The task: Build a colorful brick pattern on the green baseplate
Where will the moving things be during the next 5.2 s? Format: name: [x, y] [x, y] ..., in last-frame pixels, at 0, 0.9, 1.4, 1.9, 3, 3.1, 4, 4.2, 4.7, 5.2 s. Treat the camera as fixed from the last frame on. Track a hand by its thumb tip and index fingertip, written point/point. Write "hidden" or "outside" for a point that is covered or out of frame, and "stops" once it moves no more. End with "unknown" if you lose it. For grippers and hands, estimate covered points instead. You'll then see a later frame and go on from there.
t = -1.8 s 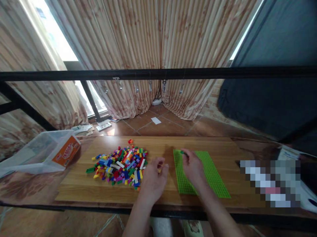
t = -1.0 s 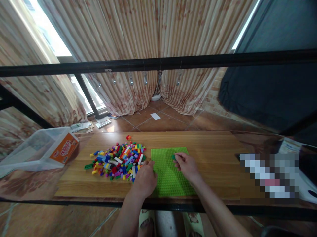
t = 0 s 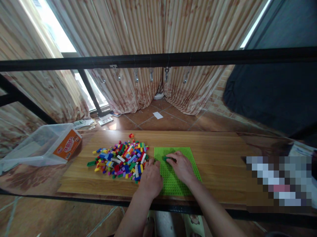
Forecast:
yellow brick: hidden hidden hidden hidden [141, 170] [141, 170] [142, 160] [148, 159] [147, 169] hidden
left hand: [159, 177]/[161, 166] [160, 177]/[164, 159] [160, 173]/[165, 159] [160, 174]/[164, 158] [122, 162]/[125, 166] [123, 162]/[126, 166] [141, 164]/[143, 164] [144, 166]/[146, 162] [147, 168]/[147, 166] [136, 167]/[140, 163]
right hand: [168, 159]/[166, 157] [168, 158]/[166, 158] [168, 158]/[166, 157] [169, 159]/[166, 156] [146, 174]/[141, 169] [145, 175]/[139, 169] [141, 167]/[142, 157] [143, 163]/[144, 159] [146, 164]/[146, 163] [145, 167]/[146, 163]

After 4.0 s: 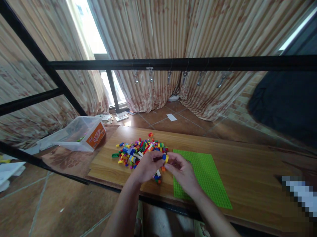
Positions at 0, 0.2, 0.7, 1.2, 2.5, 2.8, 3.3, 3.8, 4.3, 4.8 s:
yellow brick: [167, 159] [173, 159] [172, 168] hidden hidden hidden hidden [167, 164] stops
blue brick: [164, 157] [169, 158] [170, 161] hidden hidden hidden hidden hidden hidden [159, 163]
red brick: hidden hidden hidden hidden hidden [166, 162] [179, 162] [166, 173] stops
left hand: [166, 163]/[168, 163] [170, 165]/[171, 161] [174, 168]/[173, 166] [158, 165]/[162, 162] [171, 162]/[169, 165] [169, 155]/[167, 164] [173, 155]/[171, 165] [155, 172]/[155, 172] [153, 170]/[155, 172] [154, 168]/[156, 170]
right hand: [166, 165]/[166, 156] [169, 162]/[168, 158] [172, 163]/[171, 162] [166, 166]/[167, 163] [170, 167]/[167, 165] [169, 173]/[165, 172] [179, 164]/[176, 163] [169, 168]/[168, 170] [164, 175]/[163, 178] [164, 176]/[162, 178]

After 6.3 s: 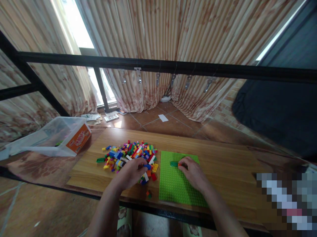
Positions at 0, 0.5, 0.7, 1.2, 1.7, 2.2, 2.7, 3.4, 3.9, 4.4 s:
yellow brick: [155, 168] [155, 168] [155, 168] [155, 168] [155, 168] [154, 167] [188, 154] [187, 166] [187, 165] [183, 165]
left hand: [147, 169]/[147, 171] [145, 169]/[148, 170] [144, 171]/[147, 170] [147, 168]/[149, 166] [144, 165]/[144, 164] [142, 165]/[142, 164] [151, 167]/[152, 167] [158, 170]/[160, 169] [157, 170]/[159, 168] [172, 177]/[176, 163]
right hand: [180, 166]/[179, 167] [179, 166]/[178, 166] [179, 166]/[178, 167] [178, 166]/[177, 167] [169, 169]/[164, 166] [154, 171]/[149, 168] [186, 155]/[184, 150] [187, 168]/[186, 163] [187, 168]/[189, 167] [185, 167]/[182, 164]

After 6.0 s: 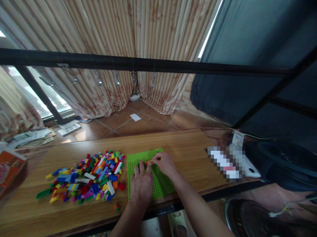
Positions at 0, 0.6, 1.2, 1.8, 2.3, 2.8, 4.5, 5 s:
left hand: [149, 175]/[150, 164] [117, 166]/[119, 156] [78, 171]/[84, 166] [81, 172]/[88, 169] [89, 173]/[91, 168] [98, 171]/[99, 167] [108, 169]/[123, 172] [112, 169]/[122, 171]
right hand: [152, 160]/[151, 162] [150, 159]/[148, 161] [115, 206]/[119, 210] [110, 195]/[116, 196] [110, 195]/[115, 196] [119, 179]/[120, 184] [127, 159]/[120, 168] [114, 167]/[114, 173]

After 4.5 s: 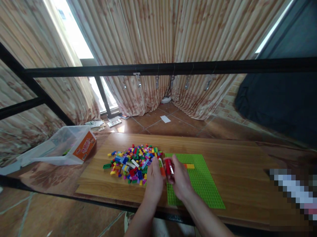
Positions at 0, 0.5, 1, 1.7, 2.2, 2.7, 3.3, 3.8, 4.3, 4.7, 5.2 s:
handful of mixed bricks: [167, 169] hidden hidden [148, 164] [147, 163] [146, 162] [142, 162] [142, 157] [143, 162] hidden hidden
left hand: [157, 159]/[166, 166] [159, 160]/[165, 164] [151, 156]/[157, 161] [140, 158]/[150, 163] [143, 156]/[150, 162] [138, 155]/[145, 161] [133, 154]/[138, 159] [136, 155]/[141, 159] [135, 154]/[140, 160] [140, 155]/[144, 160] [142, 156]/[147, 164]
right hand: [173, 155]/[164, 161] [161, 159]/[159, 164] [153, 157]/[149, 161] [151, 155]/[145, 158] [146, 156]/[143, 158] [148, 153]/[145, 157] [143, 154]/[140, 156] [140, 159]/[137, 164] [145, 157]/[142, 162] [146, 159]/[143, 161] [143, 159]/[143, 160]

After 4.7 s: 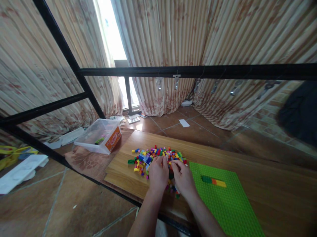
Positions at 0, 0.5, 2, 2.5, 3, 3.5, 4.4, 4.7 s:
blue brick: hidden hidden [167, 156] [176, 162] [175, 159] [176, 161] [180, 164] [182, 165]
left hand: [166, 158]/[169, 163] [168, 159]/[173, 168] [167, 159]/[169, 157] [162, 163]/[165, 161] [173, 158]/[176, 163] [172, 157]/[176, 166] [185, 167]/[185, 162] [186, 168]/[186, 168]
right hand: [172, 163]/[168, 164] [171, 163]/[169, 164] [166, 161]/[166, 155] [174, 165]/[176, 162] [175, 163]/[173, 161] [177, 166]/[171, 164] [182, 159]/[178, 165] [187, 159]/[181, 166]

